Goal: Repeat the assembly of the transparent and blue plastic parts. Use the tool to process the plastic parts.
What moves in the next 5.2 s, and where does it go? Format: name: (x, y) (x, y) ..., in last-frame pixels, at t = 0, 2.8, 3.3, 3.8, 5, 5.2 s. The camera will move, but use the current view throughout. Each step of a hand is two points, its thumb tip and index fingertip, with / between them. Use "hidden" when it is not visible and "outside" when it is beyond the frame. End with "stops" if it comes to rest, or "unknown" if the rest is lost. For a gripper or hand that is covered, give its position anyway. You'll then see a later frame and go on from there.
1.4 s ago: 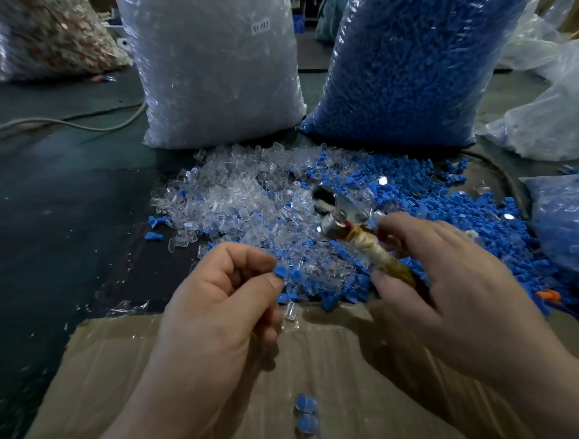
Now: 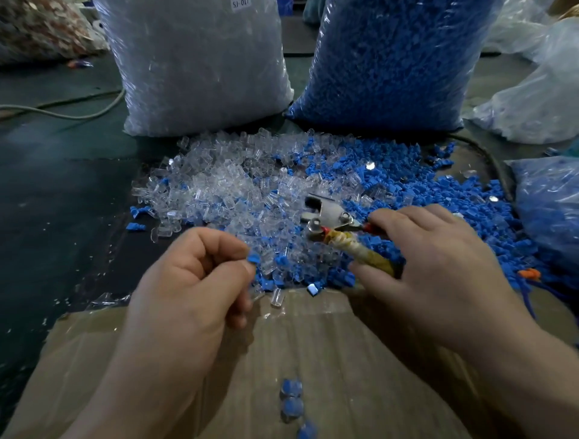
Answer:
blue and clear plastic part: (253, 260) (296, 375) stops
left hand: (249, 266)/(252, 257) (301, 311)/(274, 322) (285, 295)/(281, 271) (278, 296)/(276, 274) (263, 274)/(252, 238) (287, 275)/(254, 252)
right hand: (348, 261)/(363, 218) (295, 319)/(315, 308) (272, 292)/(282, 284) (276, 289)/(277, 259) (301, 287)/(323, 262) (305, 272)/(325, 275)

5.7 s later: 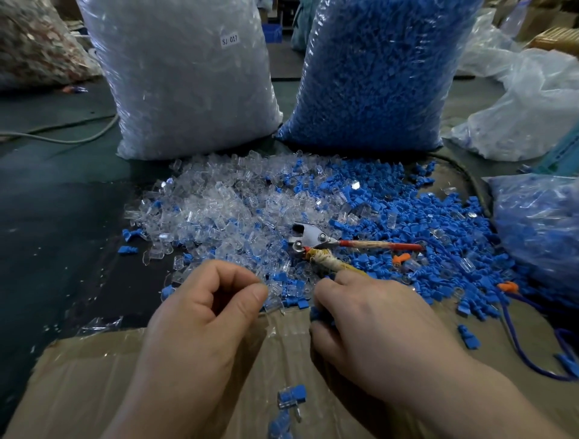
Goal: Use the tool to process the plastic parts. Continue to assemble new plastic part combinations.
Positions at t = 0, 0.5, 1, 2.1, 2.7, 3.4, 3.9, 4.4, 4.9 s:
pliers with red and yellow taped handles: (333, 252) (333, 252) (333, 252) (333, 252) (331, 252) (311, 287) (313, 291) (328, 262) (331, 259)
blue and clear plastic part: hidden hidden hidden (285, 299) (271, 293) (246, 275) (251, 281) (252, 288) (285, 305)
left hand: (268, 290)/(263, 282) (268, 288)/(270, 285) (272, 290)/(273, 284) (303, 307)/(282, 302) (269, 305)/(269, 297) (244, 285)/(249, 274) (251, 297)/(255, 275) (247, 294)/(251, 279) (281, 308)/(284, 293)
right hand: (305, 316)/(319, 310) (297, 308)/(299, 289) (302, 290)/(316, 296) (289, 300)/(280, 294) (328, 280)/(341, 223) (326, 313)/(320, 262) (318, 326)/(312, 272) (332, 287)/(345, 248) (286, 316)/(295, 310)

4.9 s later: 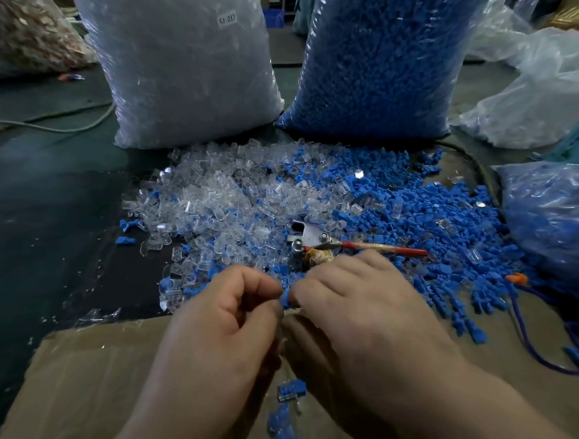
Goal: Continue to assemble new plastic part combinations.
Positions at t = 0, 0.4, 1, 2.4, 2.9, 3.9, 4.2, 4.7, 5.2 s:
pliers with red and yellow taped handles: (331, 249) (331, 249) (331, 249) (331, 249) (331, 249) (331, 249) (332, 253) (314, 255) (310, 283)
blue and clear plastic part: (284, 298) (282, 300) (277, 376) (265, 344) stops
blue and clear plastic part: hidden hidden hidden (280, 285) (289, 281) (273, 286) (258, 278) (243, 266) (247, 272)
left hand: (280, 301)/(283, 286) (274, 282)/(278, 309) (293, 356)/(272, 337) (301, 301)/(292, 269) (271, 293)/(279, 272) (294, 294)/(272, 274) (256, 287)/(258, 278) (238, 276)/(242, 265) (247, 285)/(249, 265)
right hand: (285, 310)/(295, 303) (285, 308)/(295, 315) (286, 334)/(316, 309) (283, 292)/(291, 298) (299, 283)/(296, 276) (298, 295)/(298, 241) (338, 281)/(349, 228) (337, 290)/(331, 238) (329, 315)/(318, 262)

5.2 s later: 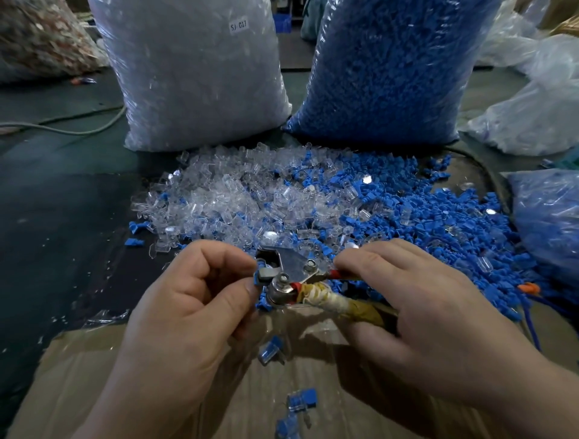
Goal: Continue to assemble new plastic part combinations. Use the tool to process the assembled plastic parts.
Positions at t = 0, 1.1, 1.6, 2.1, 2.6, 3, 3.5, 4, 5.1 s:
pliers with red and yellow taped handles: (320, 290) (344, 249) stops
blue and clear plastic part: (257, 277) (293, 301) (297, 323) (300, 345) (334, 403) stops
left hand: (255, 289)/(258, 269) (290, 310)/(294, 286) (298, 305)/(294, 306) (316, 352)/(305, 356) (326, 333)/(302, 334) (286, 310)/(248, 297) (271, 317)/(271, 308) (295, 304)/(286, 292) (263, 292)/(266, 294)
right hand: (338, 322)/(327, 267) (301, 298)/(313, 289) (283, 318)/(302, 333) (312, 311)/(330, 269) (327, 302)/(330, 300) (277, 308)/(294, 275) (296, 294)/(300, 292) (280, 297)/(272, 284) (321, 278)/(322, 280)

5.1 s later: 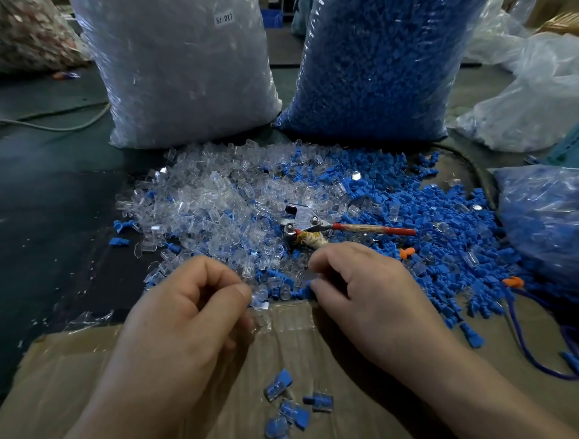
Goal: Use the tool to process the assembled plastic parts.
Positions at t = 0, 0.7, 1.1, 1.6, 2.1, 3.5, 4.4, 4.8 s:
pliers with red and yellow taped handles: (324, 234) (324, 234) (324, 234) (323, 239) (327, 209) (334, 233) (330, 237) (330, 237)
blue and clear plastic part: hidden (279, 289) (269, 288) (257, 287) (238, 270) (255, 284) (277, 303) (291, 336)
left hand: (250, 290)/(253, 292) (277, 313)/(279, 283) (308, 348)/(281, 304) (259, 299)/(257, 285) (237, 287)/(238, 269) (246, 290)/(250, 282) (278, 275)/(271, 300) (296, 345)/(289, 326)
right hand: (309, 275)/(310, 277) (291, 287)/(277, 275) (280, 312)/(259, 290) (333, 274)/(351, 215) (355, 271)/(345, 212) (354, 267)/(364, 216) (290, 302)/(292, 303) (312, 302)/(336, 336)

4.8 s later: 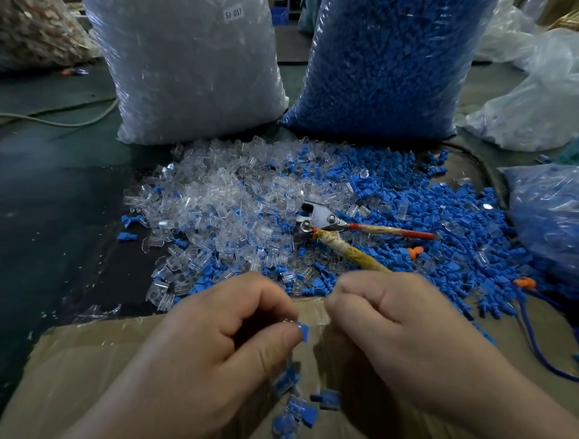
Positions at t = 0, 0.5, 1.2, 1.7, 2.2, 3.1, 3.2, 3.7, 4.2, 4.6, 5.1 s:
pliers with red and yellow taped handles: (342, 236) (342, 236) (342, 236) (342, 236) (342, 236) (342, 236) (342, 236) (339, 236) (311, 249) (306, 272) (307, 272)
blue and clear plastic part: (299, 330) (277, 369) stops
blue and clear plastic part: hidden hidden hidden hidden (279, 276) (285, 283) (277, 289) (262, 277) (239, 259) (241, 256) (238, 253)
left hand: (304, 339)/(297, 321) (287, 320)/(280, 293) (283, 303)/(278, 295) (267, 294)/(267, 284) (293, 328)/(273, 283) (303, 301)/(286, 282) (286, 308)/(283, 284) (262, 289)/(259, 276) (233, 264)/(238, 256) (238, 265)/(239, 258) (236, 263)/(231, 253)
right hand: (320, 297)/(343, 332) (285, 292)/(302, 265) (289, 280)/(301, 282) (299, 261)/(299, 262) (296, 277)/(286, 270) (289, 287)/(284, 284) (285, 302)/(283, 281) (340, 264)/(360, 204) (335, 288)/(329, 229) (335, 312)/(316, 248) (327, 308)/(316, 256)

